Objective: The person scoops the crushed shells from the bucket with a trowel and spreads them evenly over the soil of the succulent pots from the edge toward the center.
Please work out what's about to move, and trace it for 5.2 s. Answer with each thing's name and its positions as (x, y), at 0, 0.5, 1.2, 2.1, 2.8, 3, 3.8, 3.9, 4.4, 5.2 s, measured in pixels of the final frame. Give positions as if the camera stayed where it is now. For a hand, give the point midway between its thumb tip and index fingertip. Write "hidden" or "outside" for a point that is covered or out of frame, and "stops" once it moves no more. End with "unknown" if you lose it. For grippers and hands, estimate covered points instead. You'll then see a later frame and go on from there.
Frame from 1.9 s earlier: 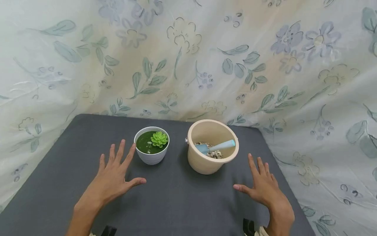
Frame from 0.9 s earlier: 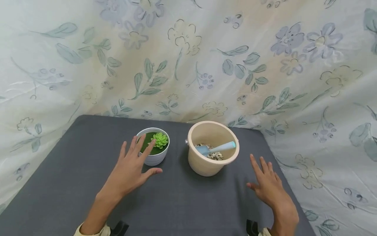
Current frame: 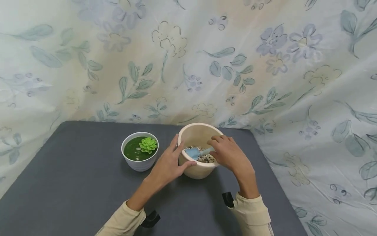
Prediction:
light blue plastic trowel: (200, 153) (197, 153) (205, 145) (216, 142) (211, 140) (208, 138) (200, 138) (199, 137) (193, 136) (188, 137)
left hand: (191, 151) (191, 152) (192, 153) (178, 148) (164, 146) (160, 146) (153, 146) (152, 145) (148, 144) (144, 144)
right hand: (211, 149) (207, 154) (220, 148) (232, 145) (227, 143) (224, 142) (217, 141) (216, 140) (209, 138) (204, 139)

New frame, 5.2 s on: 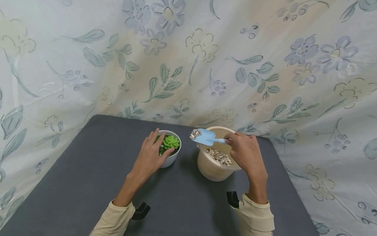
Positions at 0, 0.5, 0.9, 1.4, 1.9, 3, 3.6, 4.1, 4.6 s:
light blue plastic trowel: (211, 138) (206, 137) (204, 137) (199, 137) (192, 137) (178, 133) (179, 133) (189, 130) (218, 137)
left hand: (170, 141) (168, 141) (166, 141) (163, 142) (159, 143) (159, 146) (158, 147) (159, 148) (176, 145)
right hand: (228, 141) (223, 139) (221, 139) (215, 139) (207, 138) (191, 133) (193, 132) (205, 131) (236, 138)

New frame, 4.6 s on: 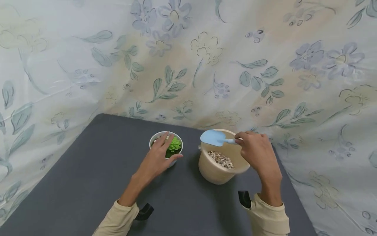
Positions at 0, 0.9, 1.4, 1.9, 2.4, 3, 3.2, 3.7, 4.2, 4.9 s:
light blue plastic trowel: (220, 139) (238, 150) (235, 153) (227, 154) (225, 155) (221, 157) (221, 158) (224, 150) (226, 149) (233, 148)
left hand: (178, 146) (206, 153) (211, 155) (211, 154) (211, 155) (211, 155) (211, 154) (211, 154) (211, 155) (207, 149)
right hand: (238, 141) (254, 151) (249, 153) (240, 153) (235, 154) (232, 158) (234, 156) (237, 151) (243, 150) (253, 150)

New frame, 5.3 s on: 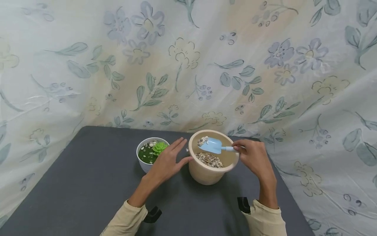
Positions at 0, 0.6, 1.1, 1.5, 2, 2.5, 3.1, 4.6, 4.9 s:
light blue plastic trowel: (217, 147) (211, 147) (206, 146) (201, 146) (189, 143) (182, 141) (169, 140) (188, 137) (207, 140)
left hand: (190, 150) (185, 149) (180, 149) (175, 148) (165, 149) (158, 150) (151, 151) (165, 148) (181, 147)
right hand: (236, 147) (230, 146) (225, 145) (219, 145) (207, 142) (197, 139) (183, 138) (204, 136) (223, 141)

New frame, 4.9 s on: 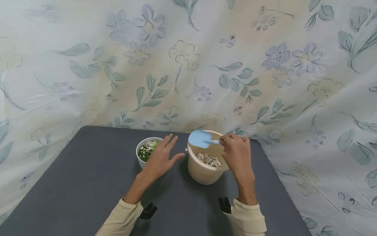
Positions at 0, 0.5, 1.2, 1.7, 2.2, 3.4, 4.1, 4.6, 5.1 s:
light blue plastic trowel: (206, 140) (222, 147) (220, 153) (215, 153) (211, 155) (208, 153) (214, 148) (222, 146) (217, 144)
left hand: (181, 147) (197, 149) (199, 152) (199, 152) (199, 153) (199, 152) (200, 152) (196, 148) (192, 147)
right hand: (221, 141) (237, 149) (233, 152) (227, 151) (222, 151) (220, 155) (228, 150) (237, 147) (233, 145)

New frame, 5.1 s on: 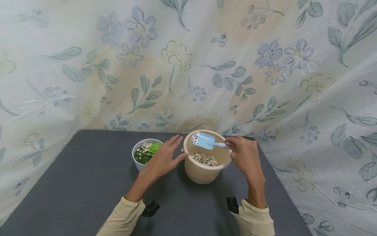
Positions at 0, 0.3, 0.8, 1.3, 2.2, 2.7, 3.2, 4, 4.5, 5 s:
light blue plastic trowel: (211, 143) (204, 142) (195, 142) (186, 141) (169, 141) (164, 141) (161, 140) (162, 136) (180, 137) (205, 141)
left hand: (186, 146) (183, 146) (176, 146) (166, 148) (147, 152) (146, 152) (146, 153) (145, 153) (152, 150) (172, 146)
right hand: (227, 143) (221, 143) (211, 143) (201, 141) (183, 139) (176, 140) (174, 137) (176, 135) (195, 136) (220, 142)

